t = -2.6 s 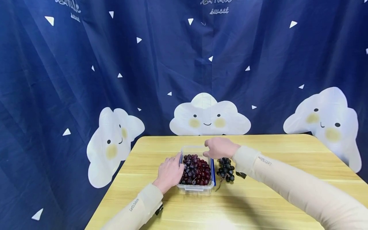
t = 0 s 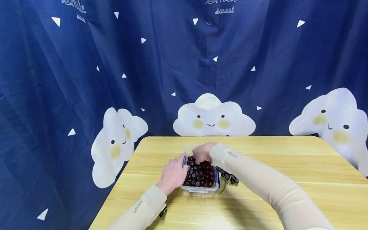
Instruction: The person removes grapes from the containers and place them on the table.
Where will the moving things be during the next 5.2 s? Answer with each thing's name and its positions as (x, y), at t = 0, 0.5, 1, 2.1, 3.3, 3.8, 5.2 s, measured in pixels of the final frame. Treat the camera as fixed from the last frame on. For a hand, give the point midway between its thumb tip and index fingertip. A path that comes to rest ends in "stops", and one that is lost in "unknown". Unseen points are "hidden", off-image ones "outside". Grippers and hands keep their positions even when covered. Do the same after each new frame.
right hand: (196, 164) (195, 165) (198, 164) (202, 162) (202, 160) (204, 161) (208, 156)

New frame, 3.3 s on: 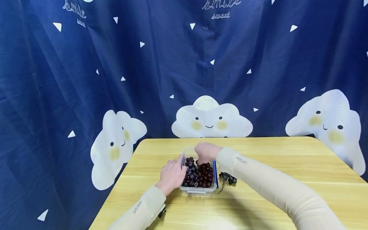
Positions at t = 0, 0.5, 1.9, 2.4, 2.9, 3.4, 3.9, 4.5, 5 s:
red grape bunch: (206, 174) (206, 173) (204, 168) (204, 166) (204, 160) (208, 153) (215, 149) (230, 151) (239, 155)
right hand: (200, 161) (202, 161) (205, 156) (205, 155) (205, 150) (211, 144) (219, 141) (234, 142) (245, 147)

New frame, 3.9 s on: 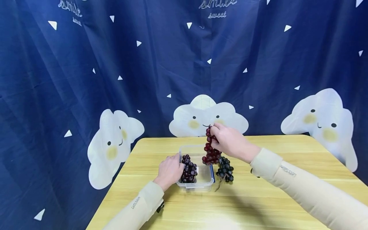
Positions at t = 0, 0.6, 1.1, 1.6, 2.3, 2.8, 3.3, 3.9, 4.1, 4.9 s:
red grape bunch: (212, 148) (226, 150) (236, 153) (246, 156) (255, 163) (253, 166) stops
right hand: (216, 139) (231, 140) (241, 145) (250, 146) (258, 153) (255, 156) (253, 156) (250, 154) (249, 153) (246, 155)

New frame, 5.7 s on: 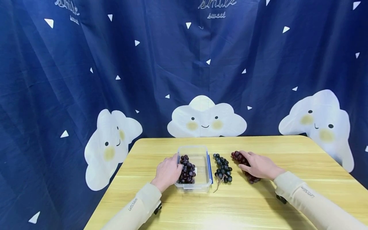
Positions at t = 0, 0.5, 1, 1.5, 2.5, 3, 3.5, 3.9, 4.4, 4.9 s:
right hand: (240, 159) (242, 159) (244, 161) (240, 161) (243, 163) (241, 159) (233, 157) (234, 152) (243, 159) (245, 161)

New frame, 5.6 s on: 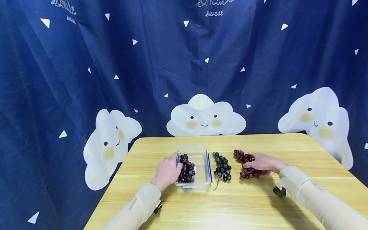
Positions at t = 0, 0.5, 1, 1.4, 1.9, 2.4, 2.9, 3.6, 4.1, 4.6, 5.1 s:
right hand: (245, 164) (246, 162) (241, 154) (238, 166) (238, 161) (234, 155) (237, 153) (243, 160) (244, 158) (237, 157) (236, 157)

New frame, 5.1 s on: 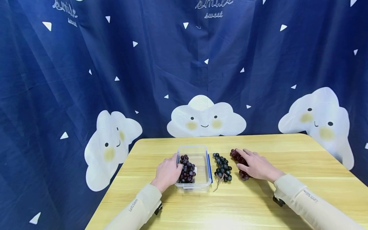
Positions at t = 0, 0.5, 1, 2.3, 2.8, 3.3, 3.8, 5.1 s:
right hand: (236, 157) (233, 156) (219, 159) (186, 160) (181, 160) (179, 161) (176, 164) (180, 164)

